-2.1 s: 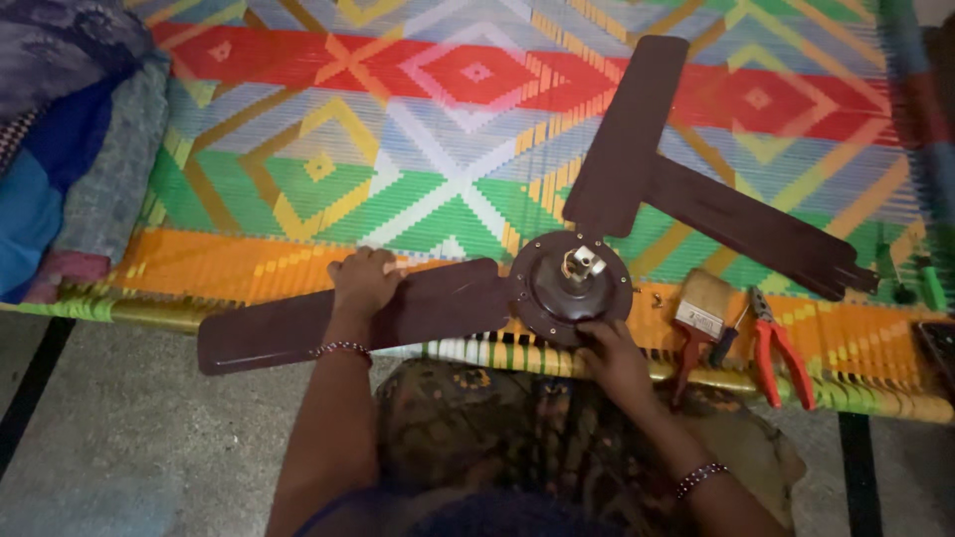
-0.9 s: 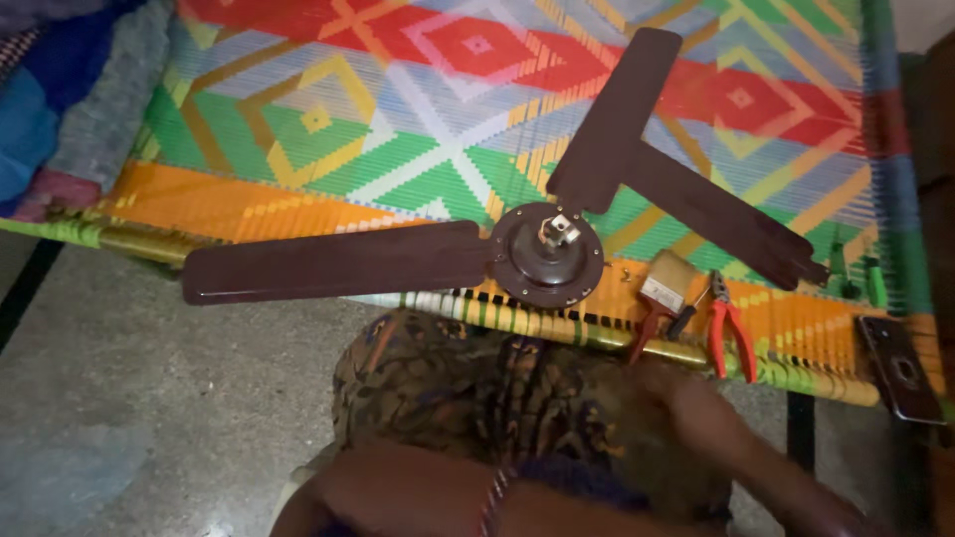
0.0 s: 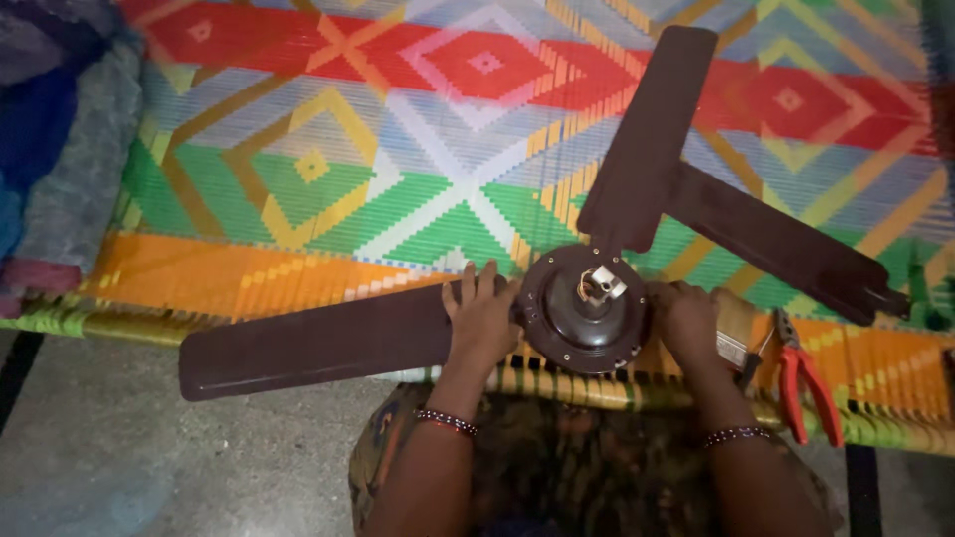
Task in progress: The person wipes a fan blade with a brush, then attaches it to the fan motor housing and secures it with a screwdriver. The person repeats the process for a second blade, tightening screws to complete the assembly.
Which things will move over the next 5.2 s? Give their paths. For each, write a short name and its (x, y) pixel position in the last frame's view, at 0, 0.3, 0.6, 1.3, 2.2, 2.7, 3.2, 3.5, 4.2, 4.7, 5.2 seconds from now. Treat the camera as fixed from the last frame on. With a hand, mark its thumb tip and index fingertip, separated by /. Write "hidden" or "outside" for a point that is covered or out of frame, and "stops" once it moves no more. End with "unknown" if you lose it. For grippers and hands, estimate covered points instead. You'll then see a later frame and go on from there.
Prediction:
brown fan blade: (337, 340) (337, 333) (339, 331) (332, 334) (334, 327) (331, 331) (338, 325) (339, 315) (336, 312) (332, 317) (329, 317)
small metal screw: hidden hidden hidden hidden hidden hidden hidden hidden (678, 281) (623, 285) (561, 304)
left hand: (517, 334)/(516, 284) (515, 329)/(512, 287) (508, 325)/(506, 293) (505, 328)/(502, 297) (523, 343)/(512, 281) (523, 343)/(515, 290) stops
right hand: (658, 298)/(647, 285) (651, 296)/(642, 283) (650, 296)/(643, 285) (658, 285)/(659, 272) (634, 278)/(646, 287) (633, 279)/(643, 289) (645, 282)/(658, 292) (647, 283)/(660, 294) (670, 285)/(671, 271) (622, 281)/(623, 281) (567, 316)/(561, 307)

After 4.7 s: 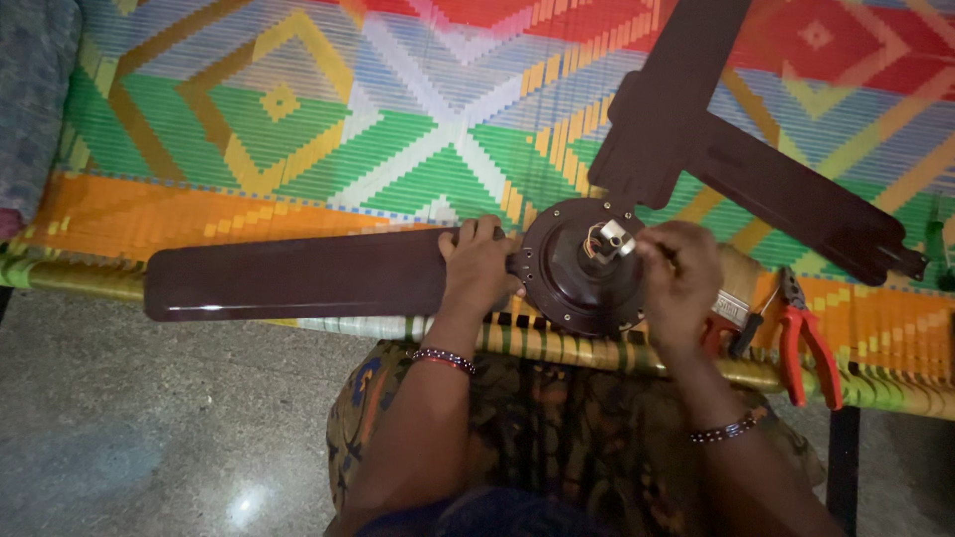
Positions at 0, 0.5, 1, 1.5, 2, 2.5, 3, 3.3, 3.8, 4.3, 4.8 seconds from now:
brown fan blade: (319, 276) (317, 276) (317, 278) (313, 277) (313, 277) (318, 276) (320, 273) (324, 276) (323, 280) (318, 281) (314, 298)
small metal screw: (642, 243) (571, 262) (545, 273) (529, 274) (525, 257) (528, 257) (526, 252) (527, 252) (533, 252) (541, 264) (535, 272)
left hand: (520, 295)/(520, 249) (520, 295)/(521, 244) (518, 293)/(521, 243) (513, 285)/(521, 242) (514, 273)/(525, 238) (516, 267)/(525, 240) (513, 267)/(526, 238) (515, 264)/(528, 242) (517, 265)/(529, 239) (520, 282)/(526, 244) (516, 292)/(521, 246)
right hand: (640, 239)/(642, 239) (576, 275)/(570, 266) (552, 283)/(547, 271) (537, 280)/(530, 268) (539, 281)/(525, 257) (544, 281)/(529, 257) (546, 282)/(528, 256) (544, 282)/(529, 256) (541, 282)/(533, 257) (553, 303)/(538, 267) (549, 301)/(538, 271)

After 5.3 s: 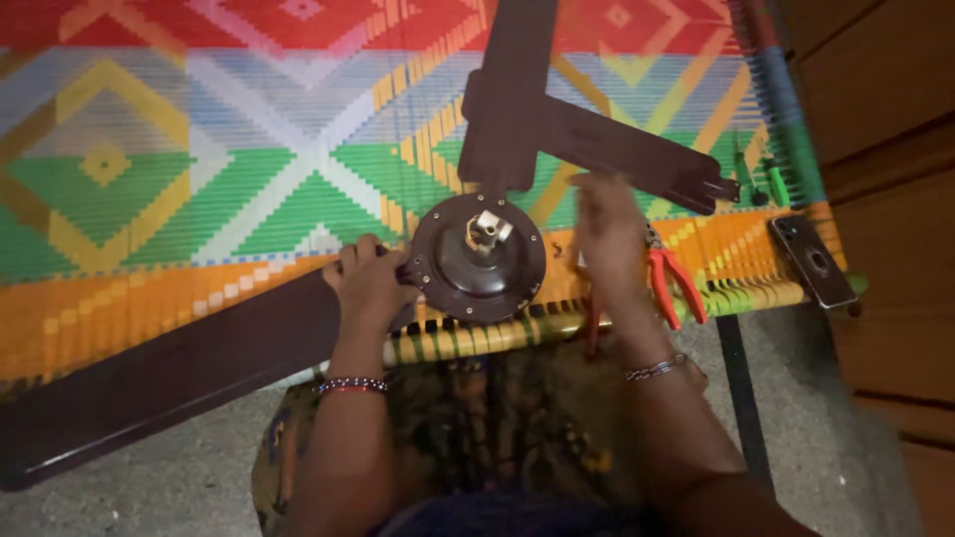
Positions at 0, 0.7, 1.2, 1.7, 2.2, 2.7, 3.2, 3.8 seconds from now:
black-handled screwdriver: (630, 272) (629, 271) (611, 220) (559, 228) (573, 229) (560, 233) (548, 228) (549, 226)
right hand: (586, 212)/(581, 199) (620, 253)/(650, 218) (606, 228)/(609, 222) (545, 236)/(546, 231) (557, 254)/(562, 234) (557, 250)/(555, 236) (542, 230)/(539, 222) (544, 240)/(535, 224)

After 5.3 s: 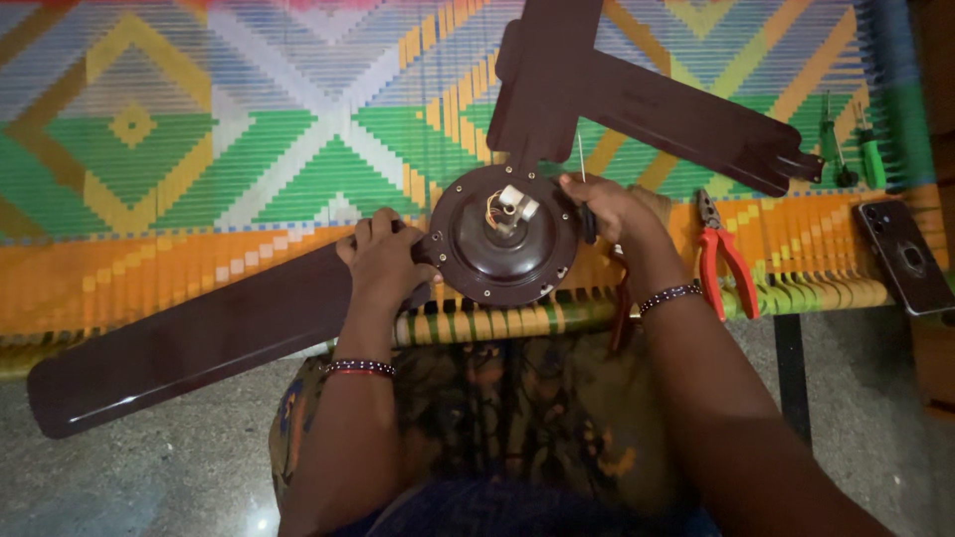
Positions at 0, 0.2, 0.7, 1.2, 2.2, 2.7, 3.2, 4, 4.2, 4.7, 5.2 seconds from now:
black-handled screwdriver: (585, 194) (583, 198) (582, 211) (583, 208) (645, 166) (574, 165) (500, 225) (478, 246) (428, 228) (427, 215) (430, 220)
left hand: (439, 282)/(422, 241) (439, 281)/(422, 241) (439, 281)/(422, 241) (440, 281)/(424, 240) (444, 281)/(428, 240) (445, 281)/(430, 234) (440, 285)/(431, 236) (484, 259)/(484, 200) (458, 242)/(450, 179) (448, 232)/(428, 193) (453, 237)/(430, 201)
right hand: (559, 175)/(552, 182) (560, 177)/(551, 185) (565, 182)/(547, 190) (569, 185)/(563, 192) (624, 176)/(648, 155) (592, 179)/(588, 164) (502, 240)/(500, 213) (474, 256)/(483, 230) (515, 222)/(516, 188) (570, 183)/(570, 171) (567, 187)/(567, 173)

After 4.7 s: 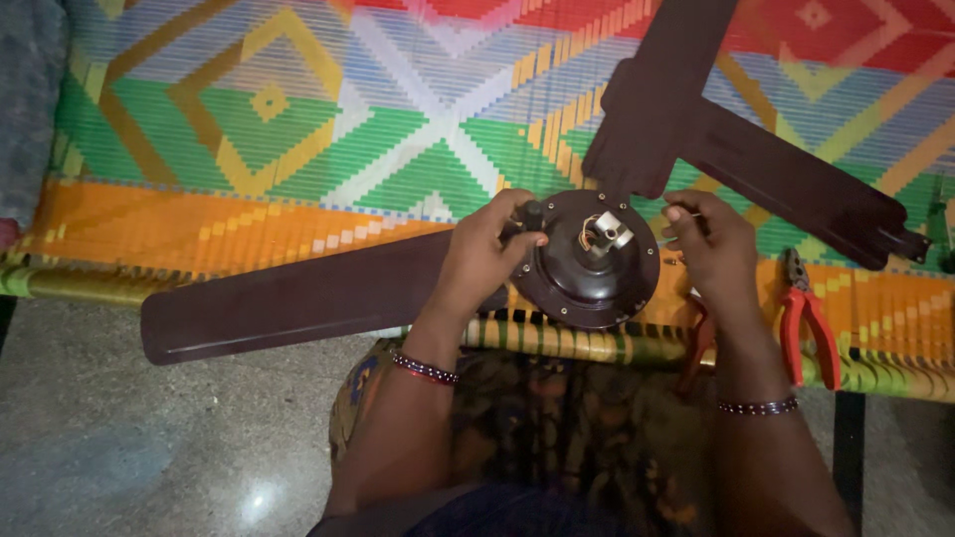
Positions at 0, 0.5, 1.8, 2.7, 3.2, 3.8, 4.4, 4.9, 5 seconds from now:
left hand: (546, 238)/(533, 199) (550, 244)/(533, 207) (539, 249)/(562, 233) (546, 221)/(529, 221) (535, 221)/(547, 220) (545, 210)/(539, 217) (522, 204)/(553, 230) (542, 214)/(553, 226) (536, 207)/(559, 232)
right hand: (671, 210)/(670, 199) (665, 214)/(666, 201) (652, 220)/(656, 204) (637, 239)/(637, 218) (633, 258)/(630, 234) (632, 259)/(630, 213) stops

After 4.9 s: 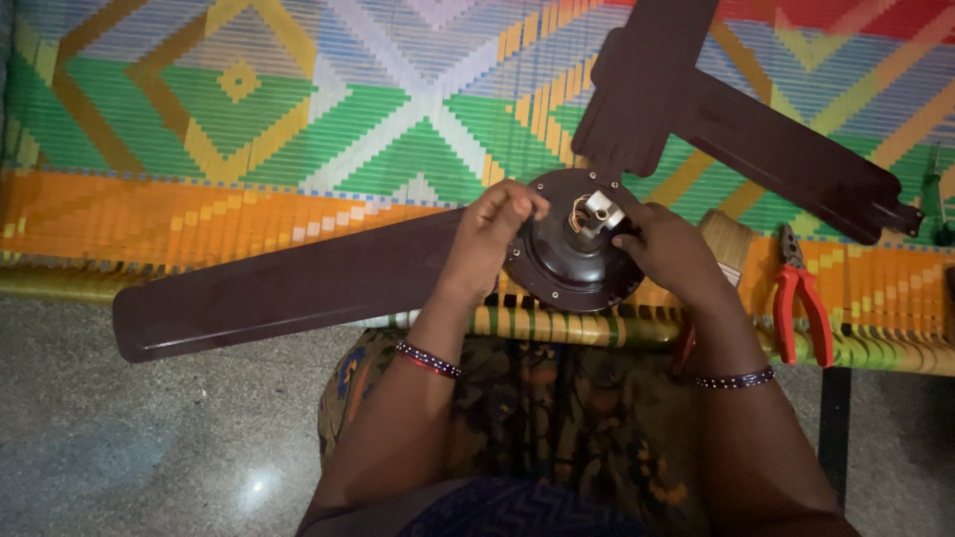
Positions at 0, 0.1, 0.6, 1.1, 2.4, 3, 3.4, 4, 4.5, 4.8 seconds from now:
left hand: (529, 198)/(541, 211) (522, 192)/(546, 217) (527, 203)/(528, 212) (522, 200)/(537, 211) (509, 192)/(532, 208) (515, 187)/(529, 201) (501, 180)/(532, 209) (504, 182)/(535, 202) (518, 188)/(533, 204) (511, 187)/(542, 213)
right hand: (616, 240)/(618, 201) (615, 240)/(620, 200) (610, 242)/(607, 180) stops

